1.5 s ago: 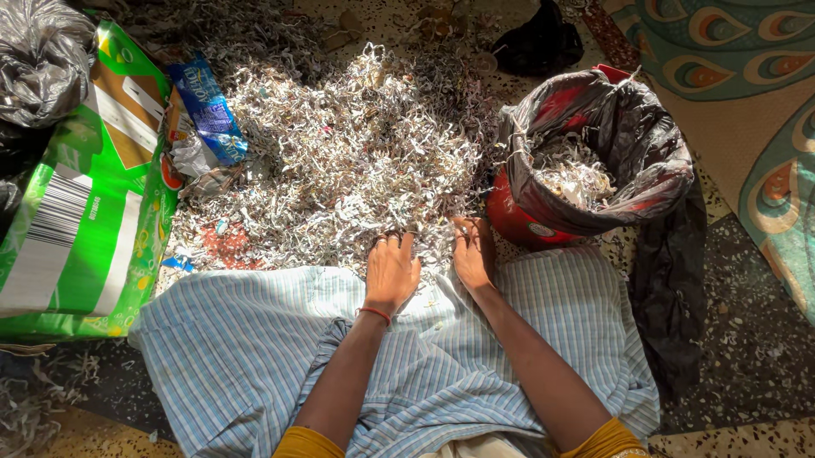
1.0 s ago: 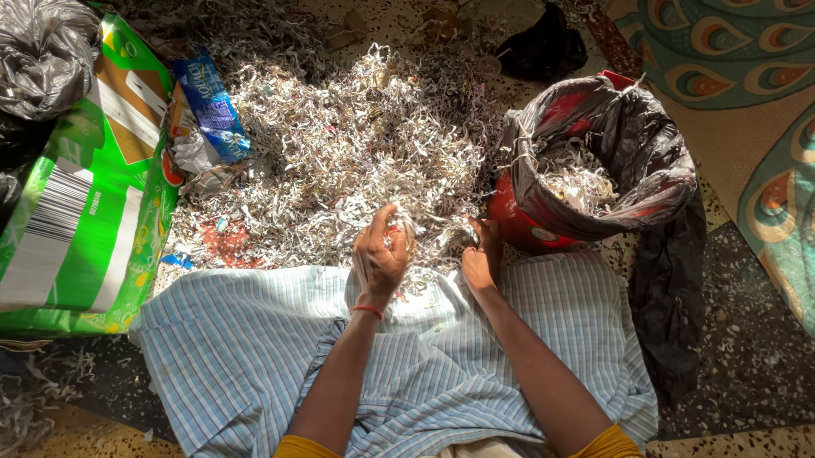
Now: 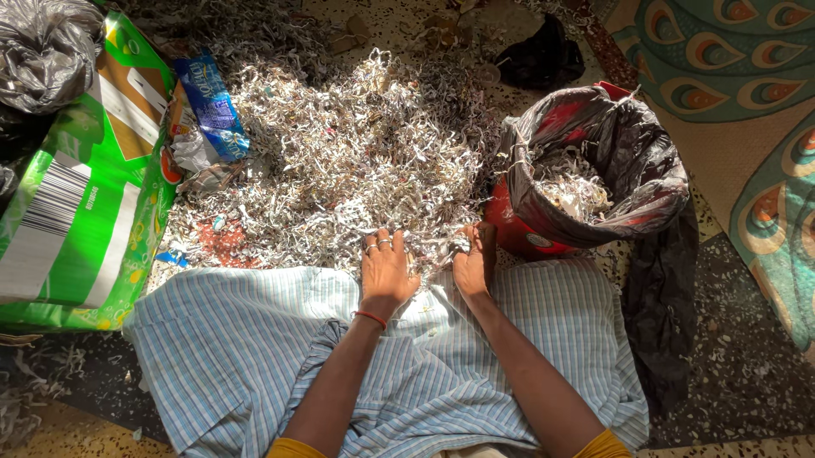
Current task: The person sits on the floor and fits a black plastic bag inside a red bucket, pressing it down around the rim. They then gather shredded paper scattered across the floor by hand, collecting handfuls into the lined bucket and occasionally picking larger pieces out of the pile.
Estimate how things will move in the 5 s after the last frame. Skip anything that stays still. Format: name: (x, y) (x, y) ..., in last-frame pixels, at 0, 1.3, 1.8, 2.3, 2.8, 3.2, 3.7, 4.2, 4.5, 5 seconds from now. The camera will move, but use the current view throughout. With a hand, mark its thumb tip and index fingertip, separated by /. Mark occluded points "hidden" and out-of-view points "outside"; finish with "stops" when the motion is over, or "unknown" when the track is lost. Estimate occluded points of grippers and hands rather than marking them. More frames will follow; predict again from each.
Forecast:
handful of shredded paper: (430, 246) (579, 46) (582, 126) (537, 178) hidden hidden hidden hidden hidden hidden
left hand: (417, 280)/(395, 231) (511, 86)/outside (573, 163)/(573, 121) (525, 210)/(529, 190) (527, 233)/(520, 226) (524, 236)/(518, 228) (527, 196)/(529, 175) (489, 127)/(480, 80) (405, 148)/(392, 111) (347, 232)/(343, 193)
right hand: (464, 244)/(466, 226) (599, 57)/(592, 46) (580, 149)/(591, 109) (524, 202)/(520, 187) (532, 220)/(531, 215) (529, 219)/(533, 212) (527, 181)/(542, 175) (488, 126)/(509, 95) (406, 148)/(416, 116) (349, 232)/(355, 192)

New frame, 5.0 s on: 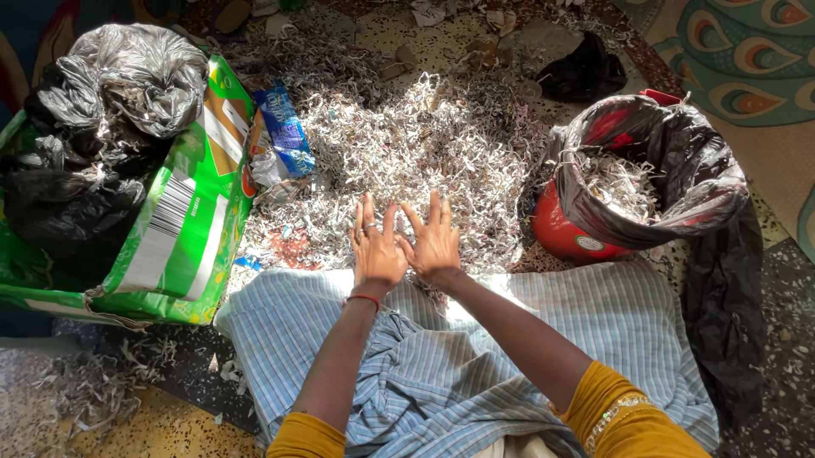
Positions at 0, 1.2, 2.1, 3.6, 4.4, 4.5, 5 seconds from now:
handful of shredded paper: hidden (408, 233) (431, 231) (478, 71) (613, 177) (600, 191) hidden
left hand: (398, 241)/(394, 204) (384, 244)/(394, 215) (426, 261)/(416, 215) (457, 66)/(460, 59) (571, 198)/(595, 147) (571, 219)/(575, 199) (579, 238)/(567, 232)
right hand: (399, 241)/(405, 204) (421, 235)/(412, 194) (452, 236)/(437, 211) (515, 77)/(506, 69) (625, 164)/(637, 144) (607, 192)/(615, 162) (580, 229)/(574, 210)

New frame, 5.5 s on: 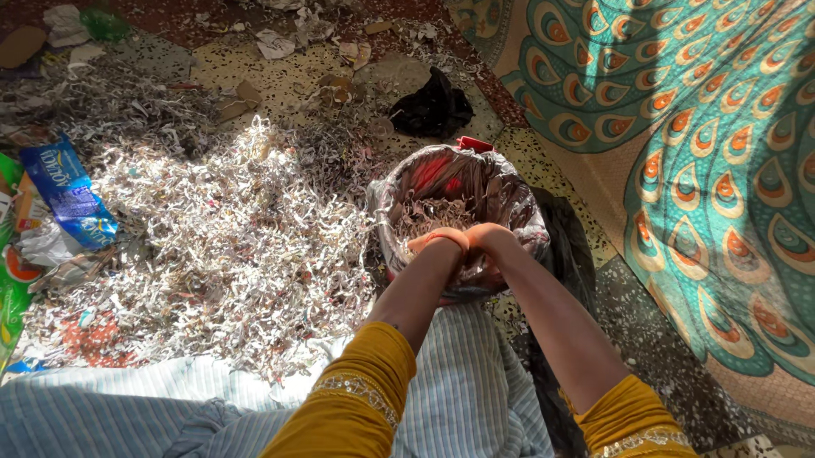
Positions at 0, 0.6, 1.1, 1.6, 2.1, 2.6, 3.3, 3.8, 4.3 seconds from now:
handful of shredded paper: hidden hidden hidden hidden (300, 320) (310, 303) (331, 304) (312, 299) (313, 176)
left hand: (456, 263)/(449, 261) (446, 175)/(444, 171) (309, 179)/(314, 155) (301, 308)/(281, 266) (296, 328)/(290, 300) (262, 305)/(270, 289) (302, 322)/(280, 294) (249, 303)/(249, 285) (269, 169)/(262, 156)
right hand: (454, 265)/(458, 246) (433, 207)/(468, 176) (319, 197)/(329, 161) (303, 285)/(303, 261) (294, 347)/(294, 313) (349, 310)/(342, 297) (363, 302)/(371, 286) (364, 303)/(357, 281) (355, 160)/(344, 157)

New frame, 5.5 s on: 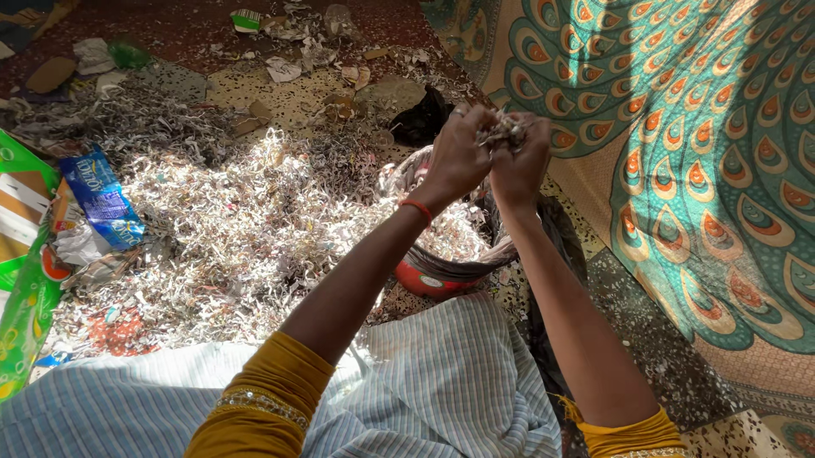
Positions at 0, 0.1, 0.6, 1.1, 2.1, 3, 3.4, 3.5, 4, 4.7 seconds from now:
handful of shredded paper: (502, 131) (486, 151) hidden hidden hidden hidden hidden hidden hidden hidden
handful of shredded paper: hidden hidden hidden hidden hidden hidden (343, 232) (336, 220) (354, 215) (342, 133)
left hand: (487, 144)/(489, 132) (475, 173)/(475, 155) (453, 280)/(448, 272) (439, 283)/(446, 267) (384, 204)/(381, 165) (347, 275)/(342, 230) (316, 250)/(308, 222) (305, 236)/(294, 208) (355, 242)/(347, 211) (297, 106)/(293, 88)
right hand: (501, 143)/(506, 126) (484, 157)/(489, 149) (453, 280)/(456, 253) (458, 264)/(463, 253) (386, 201)/(394, 165) (376, 267)/(356, 227) (372, 242)/(370, 226) (363, 222)/(363, 215) (361, 190)/(355, 177) (392, 124)/(380, 121)

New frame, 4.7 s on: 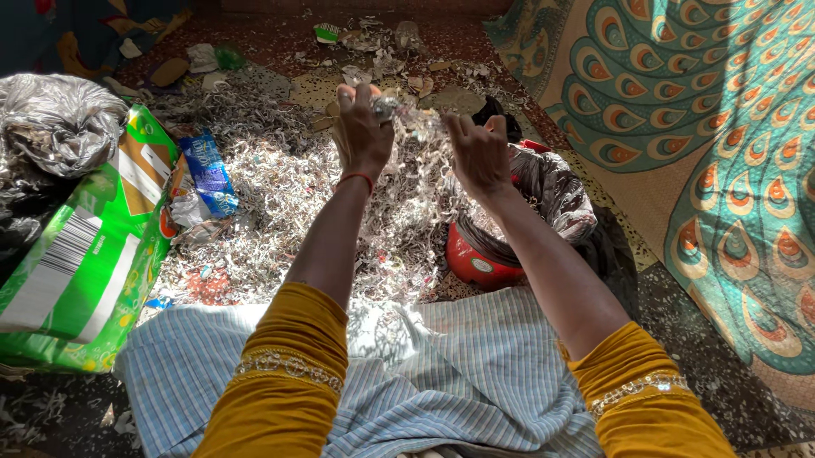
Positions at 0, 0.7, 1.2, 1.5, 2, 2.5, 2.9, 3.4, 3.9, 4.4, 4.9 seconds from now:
handful of shredded paper: (414, 131) (584, 85) (499, 202) (502, 225) hidden hidden hidden hidden hidden hidden hidden
handful of shredded paper: hidden hidden hidden hidden hidden hidden (466, 173) (453, 170) (422, 151) (404, 210) (397, 238)
left hand: (377, 105)/(375, 89) (537, 72)/(546, 50) (502, 245)/(505, 209) (496, 262)/(486, 260) (497, 273)/(492, 271) (486, 240)/(487, 238) (445, 174)/(459, 136) (434, 185)/(434, 166) (410, 162)/(413, 157) (404, 222)/(397, 215) (376, 249)/(379, 245)
right hand: (459, 125)/(449, 122) (631, 99)/(631, 86) (505, 213)/(510, 184) (507, 265)/(503, 254) (509, 269)/(510, 266) (506, 242)/(511, 237) (465, 190)/(503, 163) (466, 163)/(467, 164) (426, 183)/(431, 144) (404, 224)/(410, 200) (411, 236)/(411, 225)

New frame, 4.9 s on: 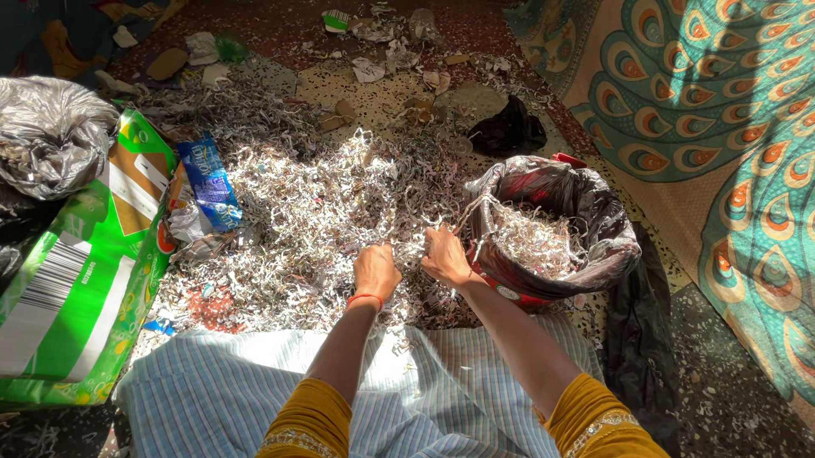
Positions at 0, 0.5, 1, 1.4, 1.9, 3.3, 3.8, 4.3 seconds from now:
handful of shredded paper: (409, 248) (404, 207) (491, 89) (622, 104) (530, 229) hidden hidden hidden
left hand: (387, 258)/(390, 253) (430, 203)/(425, 202) (456, 81)/(451, 78) (578, 102)/(583, 83) (512, 248)/(516, 194) (521, 276)/(508, 267) (509, 225)/(515, 204) (454, 194)/(449, 161)
right hand: (425, 247)/(425, 235) (409, 182)/(397, 185) (556, 100)/(541, 87) (648, 143)/(649, 132) (540, 242)/(532, 209) (511, 287)/(506, 252) (513, 226)/(526, 211) (443, 205)/(458, 171)

